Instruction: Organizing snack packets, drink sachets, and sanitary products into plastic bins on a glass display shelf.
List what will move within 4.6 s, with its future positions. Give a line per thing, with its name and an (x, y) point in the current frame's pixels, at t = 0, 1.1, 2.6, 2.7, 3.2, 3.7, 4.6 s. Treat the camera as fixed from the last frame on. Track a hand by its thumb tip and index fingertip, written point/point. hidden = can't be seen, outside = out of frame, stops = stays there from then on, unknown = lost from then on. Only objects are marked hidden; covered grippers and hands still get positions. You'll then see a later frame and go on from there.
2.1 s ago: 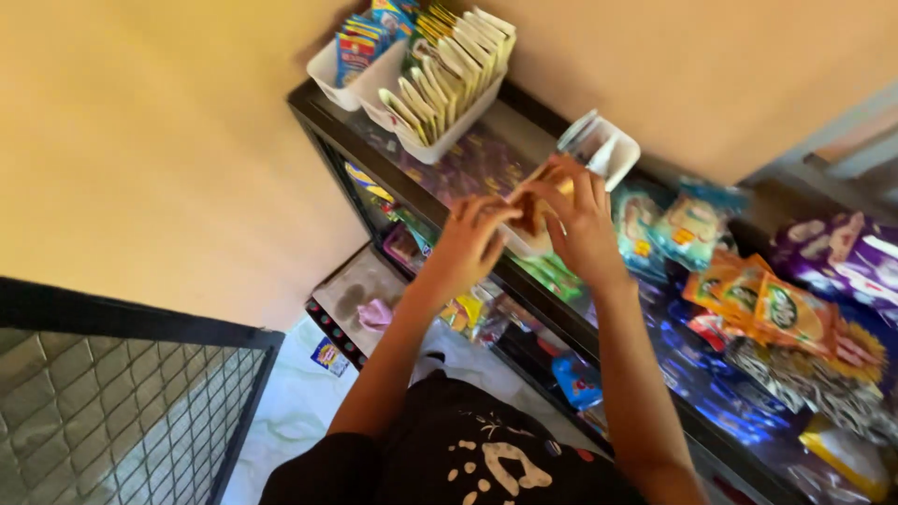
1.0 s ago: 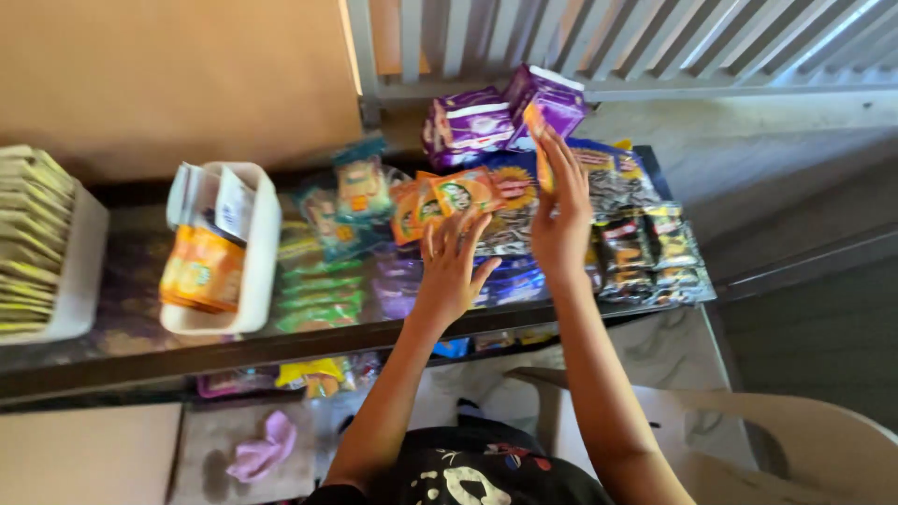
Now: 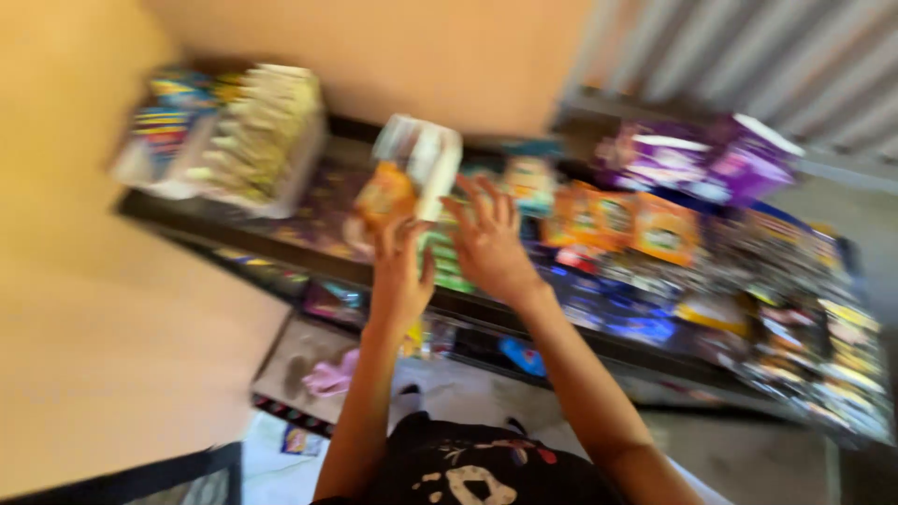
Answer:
orange Tang sachet: (386, 196) (495, 215) (661, 252) stops
orange Tang sachet: hidden (363, 203) (346, 236) (347, 237) (352, 253) (672, 219) (610, 272)
left hand: (427, 253)/(426, 223) (491, 231)/(476, 193) (351, 271)/(329, 233) (351, 276)/(328, 236) (377, 264)/(346, 228) (588, 273)/(588, 228) (424, 241)/(409, 203)
right hand: (456, 240)/(442, 201) (531, 236)/(532, 232) (360, 233)/(332, 188) (358, 233)/(338, 189) (392, 243)/(397, 226) (665, 247)/(669, 228) (477, 222)/(456, 182)

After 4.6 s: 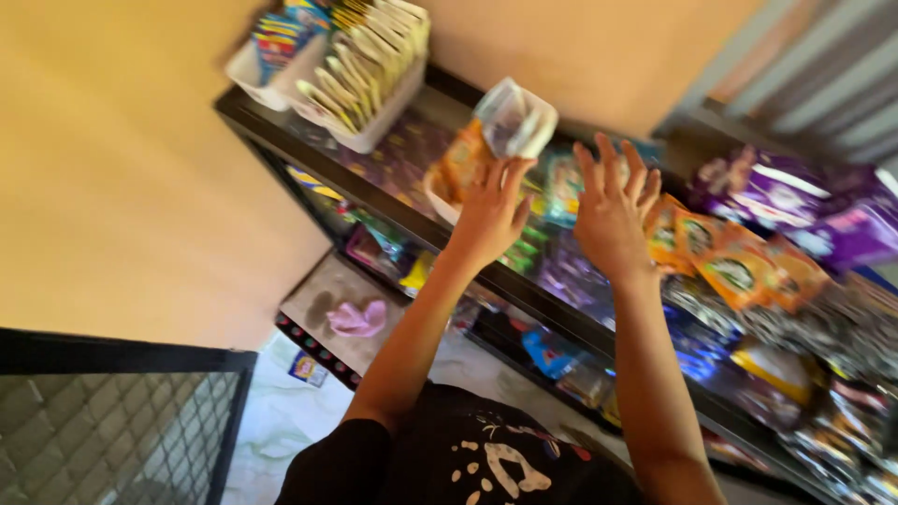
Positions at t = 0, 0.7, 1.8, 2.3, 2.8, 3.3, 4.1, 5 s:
blue and white Nestea sachet: (514, 123) (598, 197) (788, 299) (788, 299) (788, 299) (788, 299) (788, 299) hidden
blue and white Nestea sachet: hidden hidden hidden (506, 142) (498, 134) (572, 204) (761, 281) (720, 277)
left hand: (528, 203)/(530, 160) (577, 208)/(575, 163) (646, 289)/(679, 261) (494, 203)/(499, 193) (495, 195)/(499, 171) (547, 210)/(547, 181) (632, 313)/(658, 287) (487, 238)/(500, 219)
right hand: (582, 200)/(577, 154) (614, 216)/(620, 201) (700, 251)/(772, 213) (521, 172)/(513, 142) (510, 170)/(507, 144) (569, 212)/(602, 183) (690, 281)/(735, 260) (519, 150)/(516, 145)

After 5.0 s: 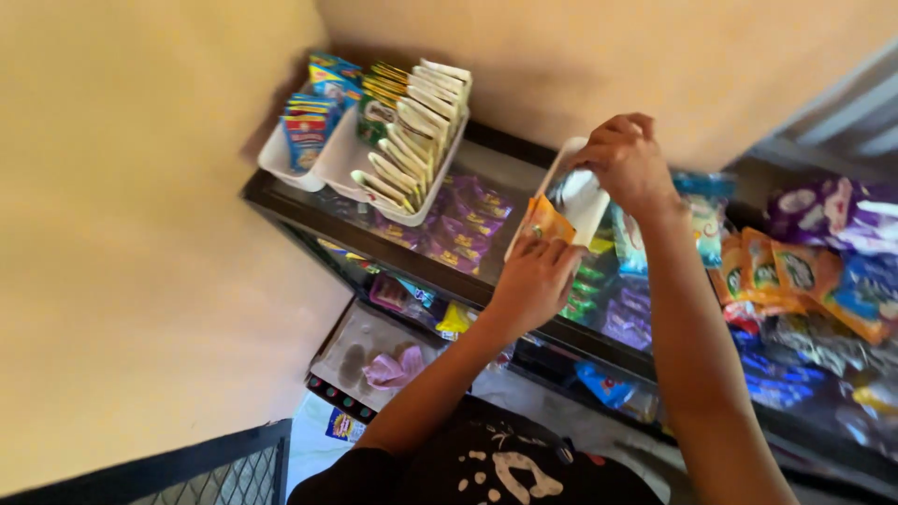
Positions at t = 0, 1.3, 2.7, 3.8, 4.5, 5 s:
blue and white Nestea sachet: (572, 182) (887, 282) outside outside (893, 284) (856, 272)
blue and white Nestea sachet: hidden (589, 164) (768, 219) (804, 274) (768, 259) (739, 248)
left hand: (570, 274)/(583, 253) (778, 352)/(794, 305) (629, 299)/(641, 240) (760, 351)/(773, 302) (838, 341)/(871, 301) (811, 323)/(831, 282)
right hand: (583, 177)/(579, 172) (798, 302)/(841, 257) (791, 227)/(781, 226) (869, 359)/(887, 334) (867, 368)/outside (838, 345)/(866, 309)

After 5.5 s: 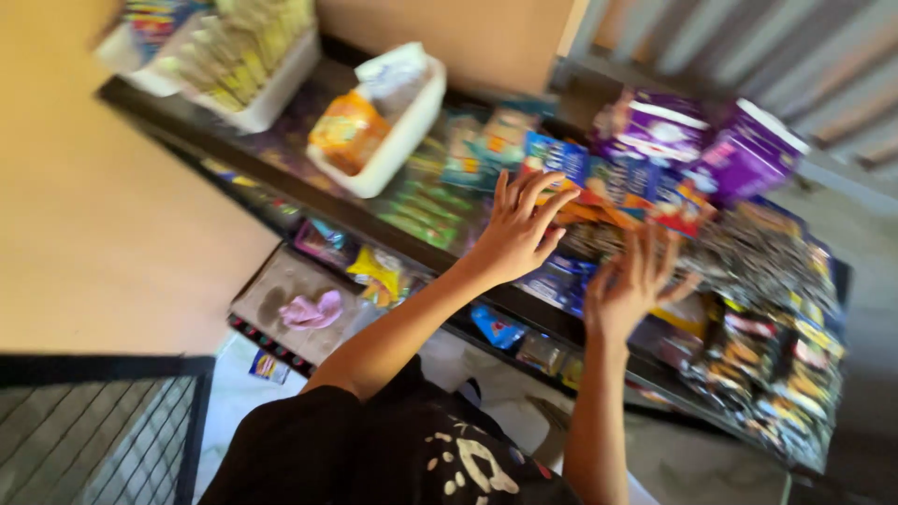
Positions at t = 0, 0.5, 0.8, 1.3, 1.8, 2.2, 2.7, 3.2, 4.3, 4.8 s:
blue and white Nestea sachet: (393, 76) (393, 76) (395, 103) (502, 104) (603, 198) (593, 208) (581, 219) stops
blue and white Nestea sachet: hidden hidden hidden (398, 110) (398, 110) (398, 110) (390, 107) (630, 202) (649, 255) (649, 255)
left hand: (564, 232)/(574, 188) (399, 180)/(386, 132) (401, 186)/(403, 141) (398, 201)/(395, 146) (540, 262)/(554, 217) (492, 231)/(508, 206) (402, 194)/(403, 148) (496, 257)/(514, 205) (443, 239)/(452, 216) (314, 220)/(302, 190)
right hand: (619, 258)/(630, 226) (424, 169)/(410, 152) (390, 122)/(376, 64) (511, 97)/(523, 95) (574, 215)/(577, 202) (535, 202)/(543, 181) (387, 116)/(390, 87) (641, 214)/(646, 177) (485, 199)/(514, 168) (375, 178)/(365, 163)

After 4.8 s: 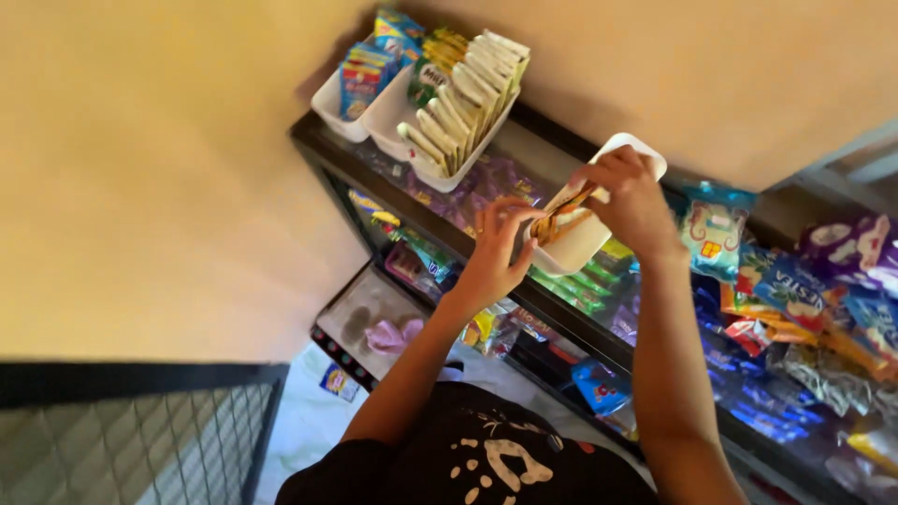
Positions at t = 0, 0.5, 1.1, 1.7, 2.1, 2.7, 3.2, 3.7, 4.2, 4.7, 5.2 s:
orange Tang sachet: (564, 215) (747, 313) (815, 427) (794, 419) (831, 455) (831, 455) (831, 455) hidden hidden hidden hidden
orange Tang sachet: hidden (596, 224) (596, 224) (596, 224) (596, 224) (582, 231) (715, 306) (793, 429) (798, 402) (797, 396) (805, 398)
left hand: (533, 242)/(539, 213) (662, 333)/(693, 323) (752, 423)/(775, 401) (761, 417)/(787, 406) (702, 354)/(731, 354) (547, 287)/(562, 254) (624, 316)/(647, 310) (754, 432)/(792, 410) (766, 422)/(799, 398) (774, 418)/(786, 376) (778, 419)/(799, 387)
right hand: (584, 208)/(580, 193) (791, 308)/(799, 301) (843, 445)/(870, 435) (805, 447)/(806, 436) (769, 391)/(753, 384) (591, 221)/(587, 214) (755, 313)/(768, 310) (842, 450)/(863, 442) (799, 433)/(814, 414) (808, 431)/(834, 428) (820, 441)/(848, 437)

